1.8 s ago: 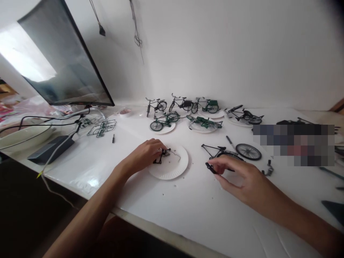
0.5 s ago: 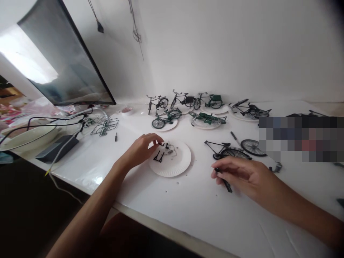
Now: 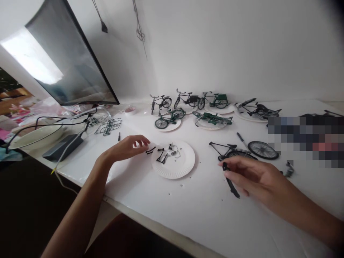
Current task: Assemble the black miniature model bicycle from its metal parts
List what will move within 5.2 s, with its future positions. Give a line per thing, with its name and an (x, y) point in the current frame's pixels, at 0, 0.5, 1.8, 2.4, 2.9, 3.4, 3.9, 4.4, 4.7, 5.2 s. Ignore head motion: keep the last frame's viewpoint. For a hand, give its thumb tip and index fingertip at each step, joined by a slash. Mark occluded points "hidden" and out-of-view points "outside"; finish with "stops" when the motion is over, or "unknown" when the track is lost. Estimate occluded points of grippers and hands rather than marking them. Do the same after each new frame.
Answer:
black curved front fender: (230, 182) (223, 171) (236, 142) (245, 139) (245, 140) (237, 151) (229, 161) (231, 160) (233, 160) (253, 148)
black front fork: (150, 150) (151, 145) (222, 140) (219, 136) (215, 137) (221, 148) (219, 156) (223, 162) (224, 168) (220, 147)
left hand: (148, 148)/(150, 145) (145, 145)/(150, 145) (214, 145)/(215, 146) (215, 140)/(220, 154) (215, 141)/(221, 147) (223, 150)/(223, 151) (222, 159)/(224, 144) (221, 162)/(225, 155) (212, 162)/(221, 161) (212, 149)/(213, 154)
right hand: (223, 170)/(221, 168) (223, 171)/(222, 171) (247, 148)/(245, 146) (252, 148)/(255, 144) (253, 149)/(254, 144) (241, 156)/(239, 147) (236, 162)/(232, 157) (241, 158)/(234, 154) (242, 156)/(236, 154) (257, 152)/(257, 145)

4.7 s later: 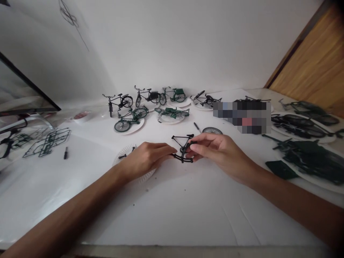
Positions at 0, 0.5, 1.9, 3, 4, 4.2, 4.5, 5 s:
black curved front fender: (186, 150) (197, 135) (199, 127) (196, 142) (186, 149) stops
black front fork: (182, 158) (176, 140) (167, 139) (175, 138) (182, 149) stops
left hand: (170, 156)/(179, 153) (168, 144)/(171, 148) (161, 136)/(168, 136) (166, 136)/(162, 134) (180, 153)/(179, 152) (180, 156)/(181, 154) stops
right hand: (191, 145)/(189, 143) (201, 138)/(199, 132) (206, 132)/(204, 128) (199, 144)/(194, 143) (189, 152)/(188, 149) (188, 153)/(188, 152) (188, 153)/(188, 150) (188, 153)/(187, 148)

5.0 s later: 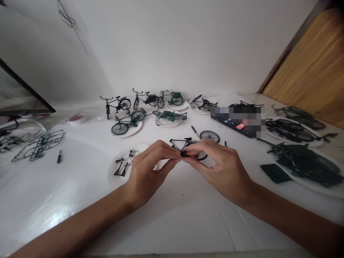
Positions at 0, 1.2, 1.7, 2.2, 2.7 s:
black curved front fender: (184, 153) (182, 155) (182, 156) (182, 156) (179, 159)
left hand: (178, 162)/(180, 160) (179, 159)/(180, 155) (179, 159)/(183, 155) (182, 157)/(181, 152) (184, 156)/(184, 155)

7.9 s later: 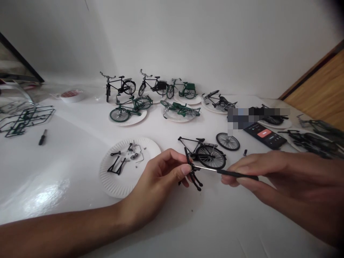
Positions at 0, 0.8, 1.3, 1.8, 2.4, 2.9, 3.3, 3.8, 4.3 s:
black curved front fender: (193, 176) (191, 174) (185, 167) (184, 169) (189, 171) (189, 173) stops
black front fork: (191, 167) (190, 165) (196, 165) (197, 169) (196, 170) (197, 172) (200, 173) stops
small black-handled screwdriver: (228, 173) (218, 166) (215, 175) (212, 177) (210, 181) (210, 181) (209, 181) (209, 184) (206, 185)
left hand: (193, 164)/(189, 166) (192, 163)/(188, 165) (195, 174)/(195, 169) (198, 179)/(202, 174) (198, 179)/(202, 174) (198, 181)/(204, 176) (201, 182)/(206, 180) (201, 185)/(206, 182) (201, 184)/(201, 183)
right hand: (237, 176)/(238, 173) (228, 166)/(223, 176) (220, 172)/(219, 194) (217, 178)/(212, 199) (213, 189)/(211, 195) (212, 188)/(212, 200) (210, 186)/(210, 204) (211, 189)/(207, 202) (209, 185)/(214, 204)

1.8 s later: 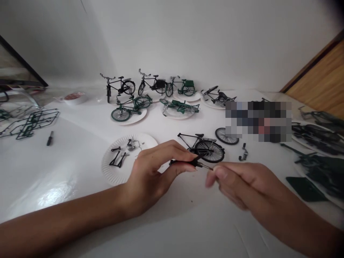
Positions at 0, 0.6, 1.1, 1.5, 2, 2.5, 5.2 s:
black curved front fender: (184, 163) (189, 165) (189, 166) (187, 166) (188, 167) (189, 168) (177, 163)
black front fork: (196, 162) (196, 164) (197, 166) (200, 166) (200, 168) (199, 168) (183, 157)
small black-handled screwdriver: (210, 168) (208, 172) (208, 172) (207, 173) (207, 175) (204, 177) hidden
tiny black pedal crank: (130, 143) (130, 143) (130, 143) (130, 143) (130, 143) (130, 143) (119, 137)
left hand: (195, 170)/(198, 164) (195, 170)/(199, 165) (195, 171)/(200, 166) (198, 172)/(202, 170) (199, 175)/(202, 172) (199, 174)/(199, 174) (125, 140)/(128, 141)
right hand: (214, 168)/(210, 189) (211, 179)/(210, 186) (209, 179)/(210, 190) (208, 177)/(209, 194) (209, 180)/(205, 192) (207, 177)/(212, 194) (212, 151)/(217, 154)

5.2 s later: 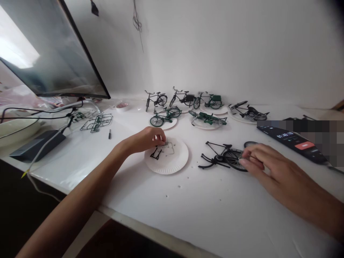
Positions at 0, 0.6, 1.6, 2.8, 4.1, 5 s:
black bicycle frame with rear wheel: (228, 156) (235, 165) (219, 192) (215, 196) (215, 196) (215, 200)
tiny black pedal crank: (160, 139) (166, 136) (199, 172) (197, 173) (197, 176) hidden
left hand: (163, 142)/(164, 143) (166, 139)/(169, 137) (203, 174)/(210, 174) (204, 176)/(206, 176) (203, 177)/(207, 182) (204, 189)/(203, 191)
right hand: (242, 160)/(247, 164) (237, 178)/(250, 179) (227, 203)/(231, 210) (222, 200)/(219, 208) (222, 200)/(221, 209) (197, 153)/(211, 162)

